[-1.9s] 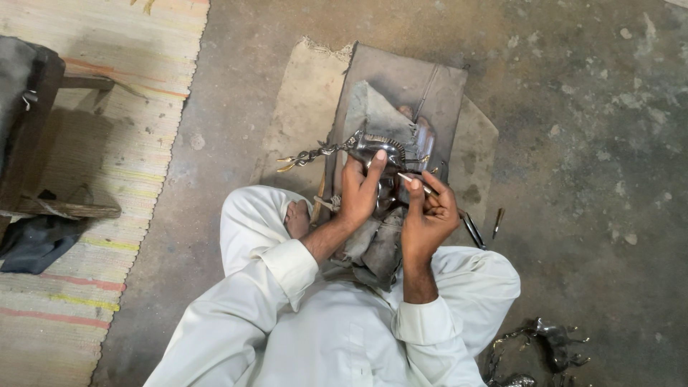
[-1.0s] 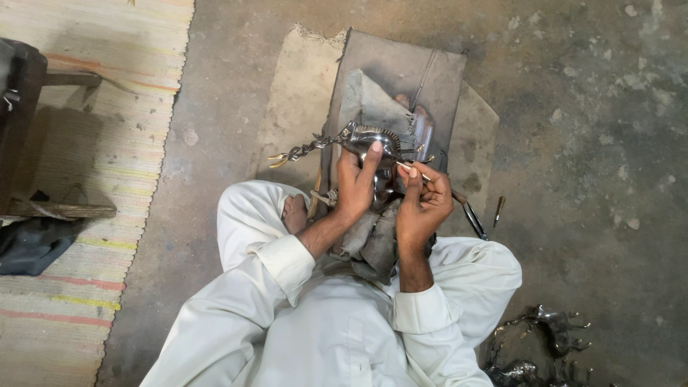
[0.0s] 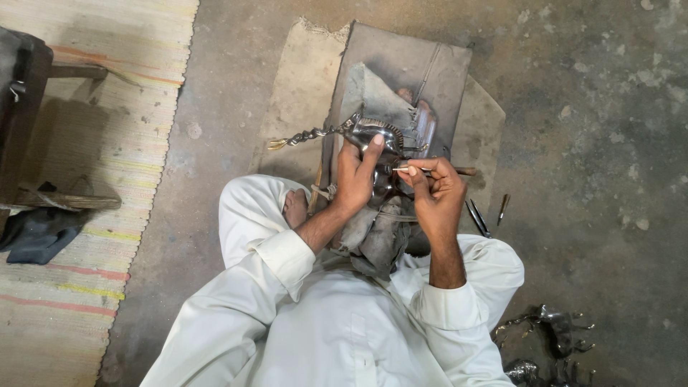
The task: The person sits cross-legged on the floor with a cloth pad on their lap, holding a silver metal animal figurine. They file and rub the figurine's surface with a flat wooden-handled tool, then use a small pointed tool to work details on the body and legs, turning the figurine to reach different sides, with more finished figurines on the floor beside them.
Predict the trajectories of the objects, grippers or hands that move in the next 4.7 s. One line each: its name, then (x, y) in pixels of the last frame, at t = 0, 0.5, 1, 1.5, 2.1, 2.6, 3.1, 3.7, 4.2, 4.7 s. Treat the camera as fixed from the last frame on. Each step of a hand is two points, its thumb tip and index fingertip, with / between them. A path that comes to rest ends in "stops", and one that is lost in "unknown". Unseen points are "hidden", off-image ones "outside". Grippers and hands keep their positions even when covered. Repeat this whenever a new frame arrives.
dark silver antelope figurine with twisted horns: (377, 142) (378, 144) (381, 141) (385, 141) (387, 139) (387, 139) (386, 139) (387, 138) (389, 138) (394, 138)
pointed engraving tool with wooden handle: (434, 170) (434, 179) (435, 179) (434, 180) (450, 178) (440, 178) (440, 172) (442, 172) (438, 179) (439, 179)
left hand: (380, 134)/(382, 129) (381, 135)/(381, 129) (385, 133)/(384, 129) (389, 134)/(388, 129) (390, 134)/(389, 130) (392, 135)/(389, 129) (391, 133)/(388, 126) (393, 132)/(390, 127) stops
right hand: (411, 166)/(410, 164) (411, 176)/(410, 174) (412, 181)/(409, 179) (413, 187)/(408, 185) (428, 171)/(430, 165) (423, 164)/(425, 157) (419, 162)/(421, 158) (417, 169)/(418, 163) (413, 181)/(411, 176) (419, 186)/(413, 182)

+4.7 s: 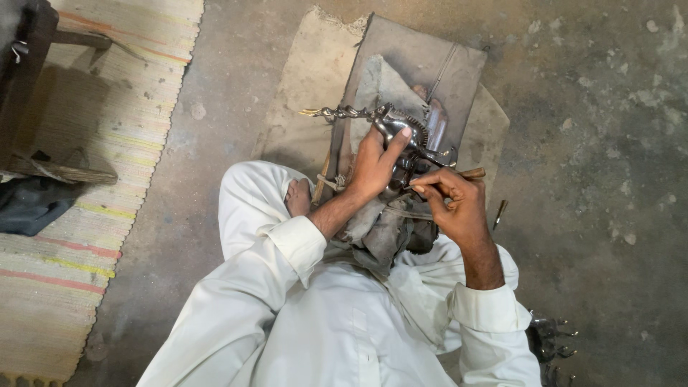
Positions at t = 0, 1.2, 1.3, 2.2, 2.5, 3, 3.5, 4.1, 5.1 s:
dark silver antelope figurine with twisted horns: (403, 135) (388, 160) (385, 160) (370, 168) (371, 166) stops
pointed engraving tool with wooden handle: (444, 181) (458, 187) (453, 185) (453, 196) (452, 188) (455, 188) (457, 194) (457, 202) (456, 204)
left hand: (407, 129)/(404, 126) (388, 232)/(389, 214) (381, 232)/(383, 211) (349, 190)/(336, 158) (353, 180)/(351, 142) (358, 181)/(353, 145) stops
right hand: (424, 186)/(418, 181) (447, 181)/(442, 178) (444, 174)/(439, 171) (431, 186)/(438, 182) (429, 180)/(433, 178) (429, 181)/(432, 181) (430, 191)/(434, 189) (430, 197)/(435, 196) (429, 198)/(432, 195)

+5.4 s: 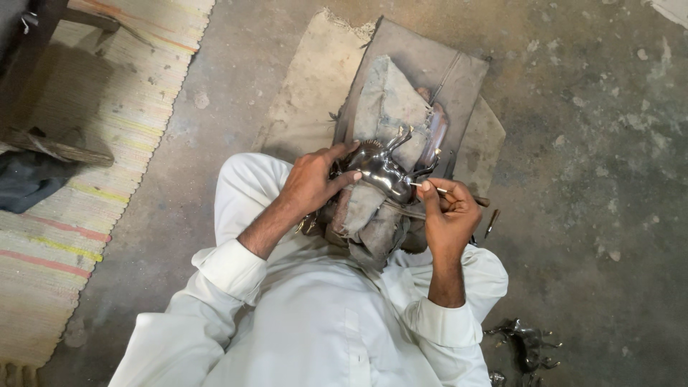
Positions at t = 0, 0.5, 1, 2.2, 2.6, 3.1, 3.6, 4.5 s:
pointed engraving tool with wooden handle: (449, 193) (448, 191) (448, 200) (438, 218) (436, 217) (447, 208) (459, 207) (453, 207)
left hand: (359, 177)/(356, 141) (358, 175)/(353, 140) (359, 176)/(356, 140) (304, 177)/(319, 153) (325, 191)/(317, 184) (328, 149)/(325, 164) (358, 142)/(347, 155) (361, 146)/(348, 158)
right hand: (428, 184)/(430, 182) (421, 186)/(425, 184) (422, 193)/(426, 192) (421, 210)/(425, 207) (422, 202)/(426, 200) (428, 200)/(430, 197) (438, 196)/(442, 193) (428, 199)/(432, 198)

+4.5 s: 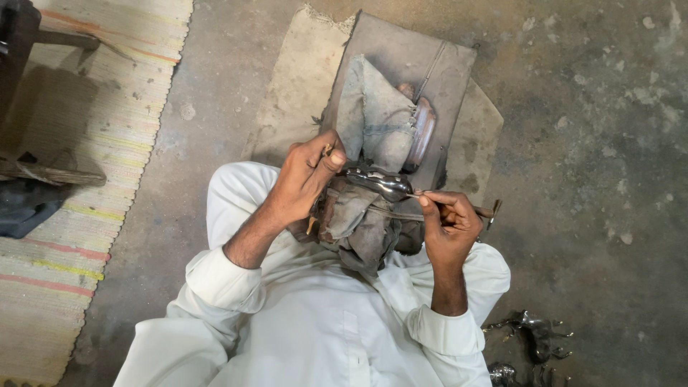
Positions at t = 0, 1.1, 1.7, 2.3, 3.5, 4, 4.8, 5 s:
dark silver antelope figurine with twisted horns: (365, 178) (368, 178) (370, 174) (376, 169) (346, 155) (342, 155) stops
pointed engraving tool with wooden handle: (451, 204) (451, 206) (451, 202) (461, 196) (442, 183) (437, 185) (435, 188) (435, 191)
left hand: (345, 150)/(336, 162) (353, 150)/(341, 162) (356, 134)/(345, 152) (347, 106)/(345, 143) (338, 53)/(346, 82) (335, 51)/(344, 78) (341, 42)/(348, 72) (346, 41)/(351, 71)
right hand: (424, 197)/(429, 195) (422, 198)/(428, 195) (427, 195)/(432, 192) (439, 184)/(443, 182) (419, 171)/(426, 168) (413, 174)/(419, 172) (409, 177)/(416, 175) (407, 179)/(414, 177)

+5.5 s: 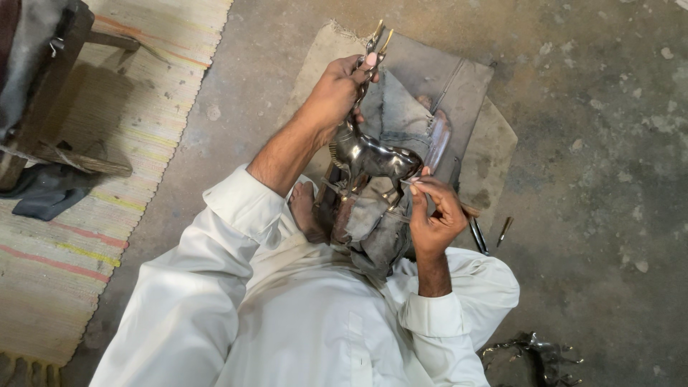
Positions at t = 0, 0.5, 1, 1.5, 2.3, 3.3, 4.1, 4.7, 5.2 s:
dark silver antelope figurine with twisted horns: (364, 152) (366, 152) (367, 152) (372, 157) (371, 156) (371, 154) (373, 157) (369, 169) (385, 186)
pointed engraving tool with wooden handle: (442, 197) (441, 197) (446, 190) (459, 188) (452, 195) (444, 197) (457, 201) (434, 198) (470, 155)
left hand: (375, 52)/(378, 78) (382, 52)/(382, 80) (385, 53)/(385, 81) (386, 65)/(389, 81) (385, 63)/(392, 74) (391, 60)/(398, 75) (385, 66)/(382, 59) (349, 145)/(336, 139) (344, 196)/(339, 196)
right hand: (415, 187)/(420, 183) (413, 186)/(416, 184) (418, 187)/(422, 184) (439, 176)/(443, 174) (431, 183)/(437, 182) (420, 189)/(427, 185) (433, 191)/(444, 183) (401, 189)/(421, 172) (437, 166)/(446, 141)

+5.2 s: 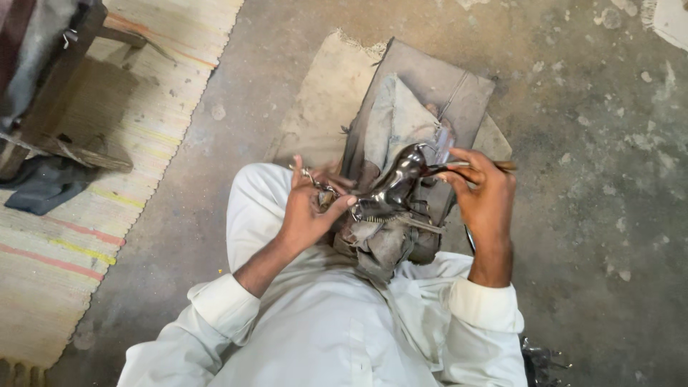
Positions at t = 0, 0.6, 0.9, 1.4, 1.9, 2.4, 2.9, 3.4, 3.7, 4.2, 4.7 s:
pointed engraving tool with wooden handle: (473, 164) (434, 192) (441, 188) (446, 189) (441, 187) (438, 182) (439, 187) (438, 194) stops
left hand: (350, 200)/(345, 200) (348, 212)/(338, 201) (356, 222)/(341, 214) (358, 230)/(343, 221) (351, 225)/(337, 217) stops
right hand: (441, 174)/(451, 150) (415, 182)/(419, 178) (426, 176)/(428, 175) (430, 175)/(431, 175) (418, 179)/(420, 179) (413, 179)/(414, 176) (413, 185)/(415, 182) (414, 193)/(416, 191) (413, 198)/(413, 195) (415, 204)/(414, 201) (416, 207)/(412, 203)

